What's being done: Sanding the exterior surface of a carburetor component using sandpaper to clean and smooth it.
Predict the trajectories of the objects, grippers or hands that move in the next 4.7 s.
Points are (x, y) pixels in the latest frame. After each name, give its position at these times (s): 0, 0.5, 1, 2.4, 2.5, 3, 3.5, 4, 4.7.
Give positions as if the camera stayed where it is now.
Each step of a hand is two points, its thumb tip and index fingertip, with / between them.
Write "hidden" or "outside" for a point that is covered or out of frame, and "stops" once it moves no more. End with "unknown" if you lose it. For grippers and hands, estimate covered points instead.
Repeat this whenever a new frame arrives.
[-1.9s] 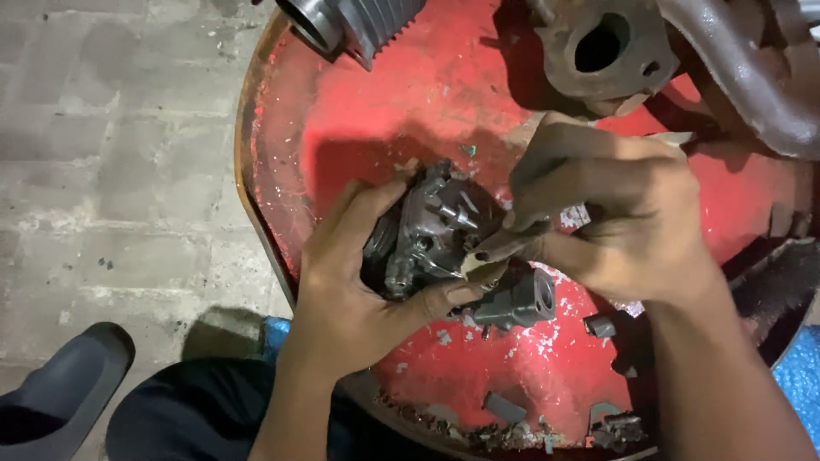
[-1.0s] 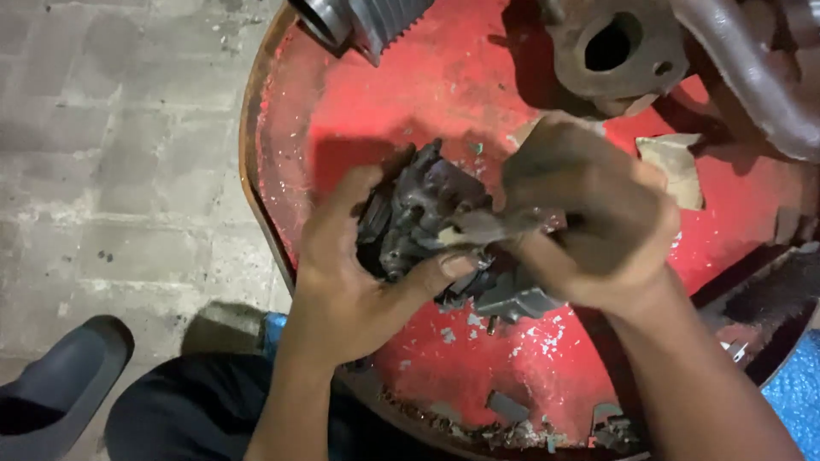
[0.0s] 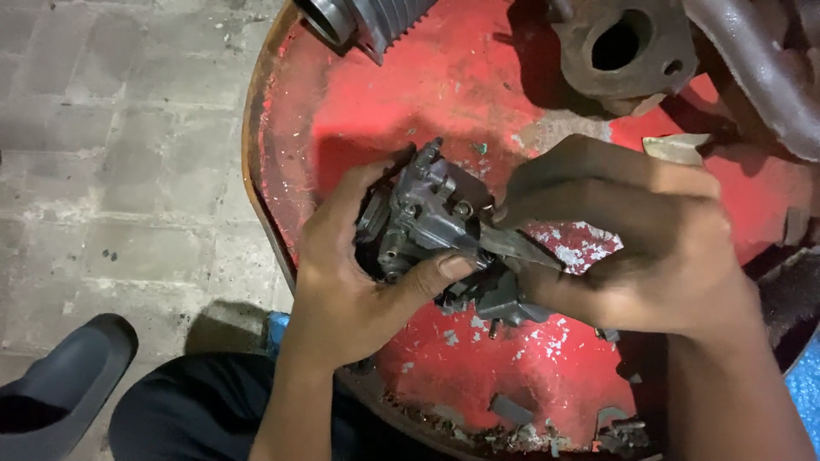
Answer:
small folded piece of sandpaper: (512, 247) (506, 244) (486, 245) (507, 244) (537, 214) (516, 247) (496, 238) (492, 232) (468, 239)
left hand: (459, 255)/(410, 167) (460, 257)/(411, 174) (461, 258)/(411, 165) (475, 266)/(410, 171) (467, 267)/(405, 177) (464, 273)/(405, 171) (470, 261)/(393, 172) stops
right hand: (512, 235)/(521, 216) (515, 241)/(519, 238) (523, 232)/(488, 227) (538, 216)/(498, 235) (561, 190)/(530, 204) (547, 234)/(536, 225) (511, 243)/(506, 224) (533, 233)/(516, 231) (545, 195)/(487, 230)

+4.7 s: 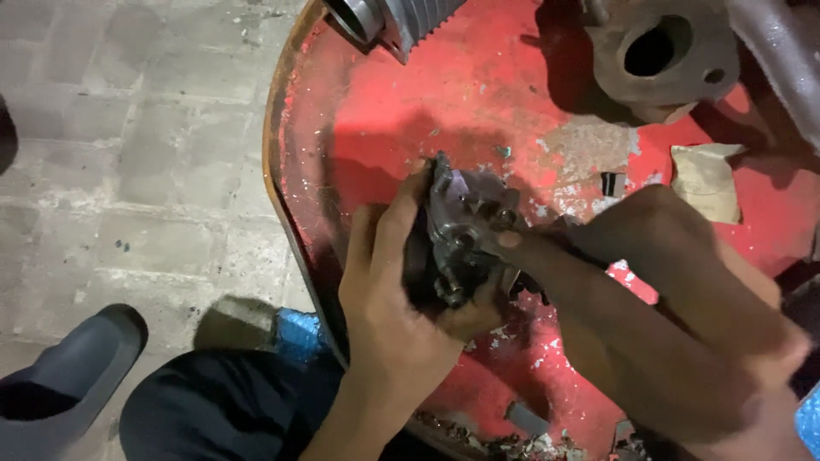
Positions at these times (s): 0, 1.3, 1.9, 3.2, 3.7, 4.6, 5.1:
grey metal carburetor: (464, 234) (462, 229) (464, 232) (464, 233) (465, 233) (469, 234) (492, 254)
small folded piece of sandpaper: (493, 243) (479, 232) (497, 242) (505, 243) (493, 237) (512, 239) (635, 169)
left hand: (493, 268)/(417, 172) (502, 266)/(418, 167) (512, 272)/(417, 175) (505, 275)/(418, 180) (524, 277)/(417, 176) (514, 304)/(421, 178) (517, 287)/(429, 200)
right hand: (574, 201)/(514, 235) (554, 191)/(498, 221) (578, 212)/(528, 230) (586, 203)/(528, 235) (562, 216)/(509, 231) (604, 215)/(535, 231) (670, 162)/(672, 168)

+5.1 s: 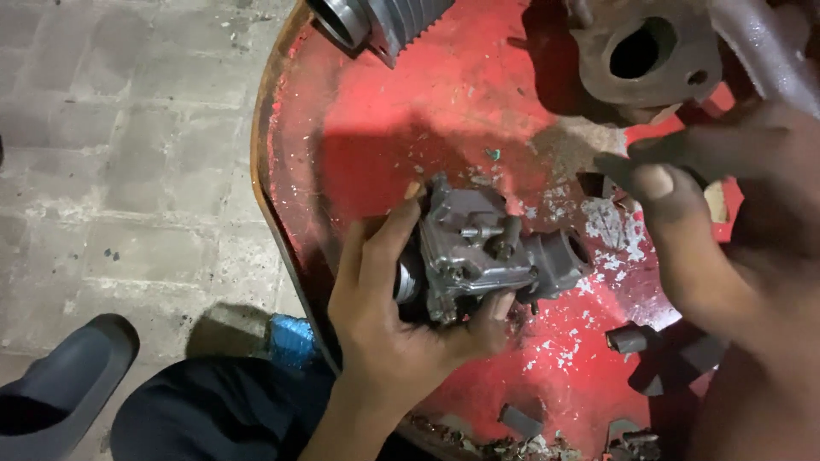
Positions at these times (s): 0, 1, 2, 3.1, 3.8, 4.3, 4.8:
grey metal carburetor: (477, 256) (499, 300) (494, 316) (496, 308) (495, 301) (485, 314) (497, 302)
small folded piece of sandpaper: (618, 169) (568, 203) (511, 272) (529, 260) (529, 250) (510, 269) (522, 245)
left hand: (502, 289)/(413, 204) (505, 374)/(466, 241) (546, 391)/(461, 252) (539, 375)/(466, 242) (536, 361)/(460, 239) stops
right hand: (651, 161)/(653, 167) (611, 160)/(580, 186) (539, 265)/(537, 269) (527, 275)/(567, 259) (530, 267)/(562, 251) (499, 292)/(541, 275) (529, 257)/(556, 240)

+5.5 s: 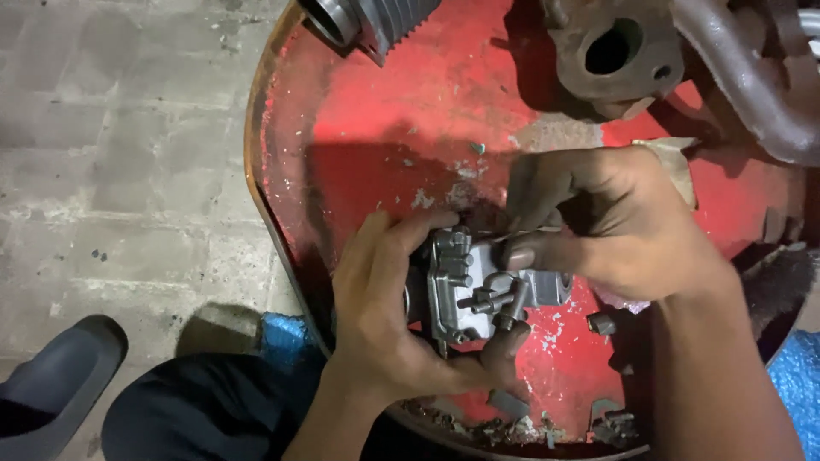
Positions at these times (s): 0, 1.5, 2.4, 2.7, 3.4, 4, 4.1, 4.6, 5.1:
grey metal carburetor: (479, 282) (484, 285) (486, 277) (455, 276) (450, 273) (455, 272) (446, 274) (449, 272) (467, 280)
small folded piece of sandpaper: (510, 238) (499, 224) (551, 189) (525, 234) (500, 218) (508, 223) (497, 257) (494, 244) (514, 198)
left hand: (519, 331)/(449, 220) (530, 329)/(448, 222) (524, 326)/(447, 222) (471, 323)/(407, 212) (471, 322)/(415, 212) (477, 320)/(420, 214) (478, 338)/(421, 216) (469, 325)/(423, 215) (480, 337)/(437, 219)
right hand: (507, 261)/(528, 248) (488, 245)/(528, 230) (559, 177)/(579, 171) (526, 239)/(550, 223) (491, 234)/(517, 224) (493, 236)/(530, 231) (495, 275)/(526, 266) (492, 264)/(514, 269) (511, 214)/(543, 199)

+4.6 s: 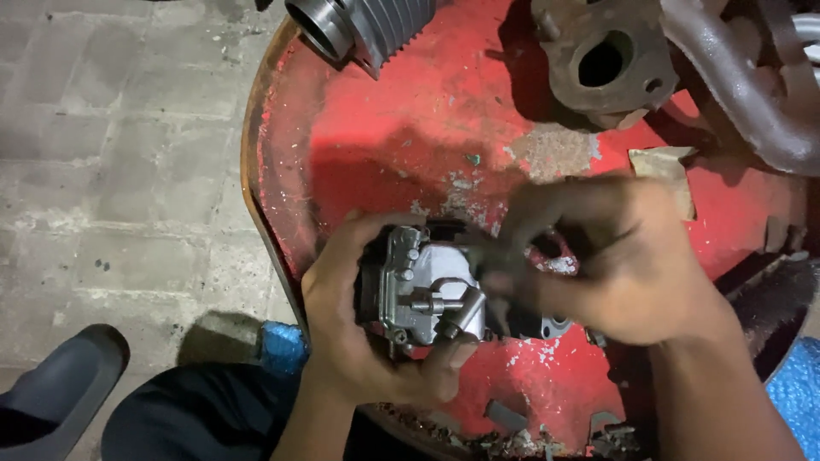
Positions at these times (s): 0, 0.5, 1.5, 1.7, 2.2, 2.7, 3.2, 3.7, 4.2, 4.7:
grey metal carburetor: (438, 284) (456, 293) (468, 304) (468, 306) (467, 306) (456, 307) (458, 309) (461, 305) (477, 306) (464, 308)
small folded piece of sandpaper: (484, 256) (505, 209) (485, 273) (491, 255) (503, 276) (502, 313) (500, 264) (497, 256) (515, 257) (498, 261)
left hand: (458, 338)/(413, 228) (468, 350)/(427, 231) (498, 361)/(444, 222) (498, 364)/(442, 230) (507, 369)/(443, 244) (509, 375)/(446, 240) (512, 368)/(464, 250) (508, 362)/(451, 239) (516, 378)/(439, 240) (510, 361)/(452, 238)
right hand: (482, 276)/(505, 281) (502, 225)/(533, 210) (510, 255)/(483, 268) (531, 240)/(493, 252) (511, 263)/(513, 257) (533, 311)/(500, 309) (543, 343)/(485, 292) (507, 270)/(490, 268) (564, 251)/(528, 258) (538, 292)/(495, 302)

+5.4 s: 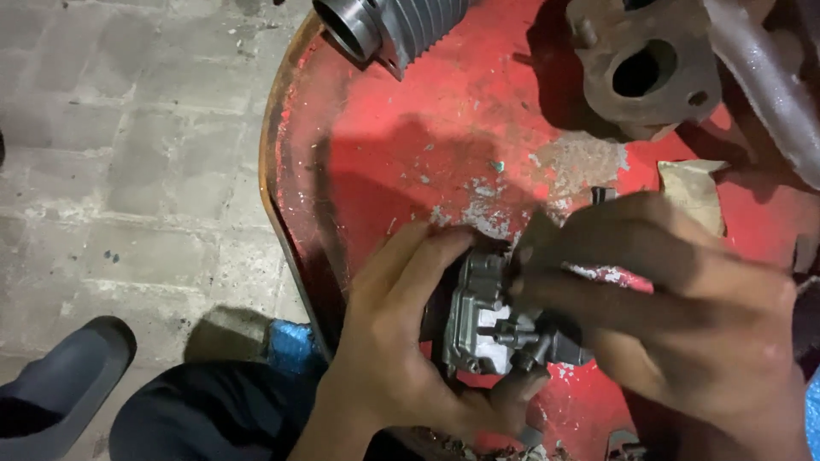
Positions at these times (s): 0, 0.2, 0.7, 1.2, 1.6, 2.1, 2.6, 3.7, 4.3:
grey metal carburetor: (491, 316) (486, 320) (483, 319) (494, 307) (437, 268) (442, 263) (439, 256) (425, 248) (426, 239)
small folded piece of sandpaper: (532, 256) (524, 266) (524, 267) (577, 214) (561, 290) (439, 336) (423, 323) (421, 305) (381, 296)
left hand: (541, 380)/(477, 239) (543, 382)/(479, 258) (540, 383)/(480, 253) (554, 369)/(455, 242) (494, 301)/(359, 246) (436, 316)/(391, 229) (436, 304)/(381, 229) (441, 281)/(347, 215) (376, 260)/(344, 219)
right hand: (572, 289)/(527, 294) (566, 309)/(516, 318) (555, 302)/(515, 313) (607, 211)/(588, 220) (641, 299)/(582, 281) (463, 346)/(449, 323) (454, 339)/(436, 313) (473, 337)/(432, 298) (391, 385)/(400, 281)

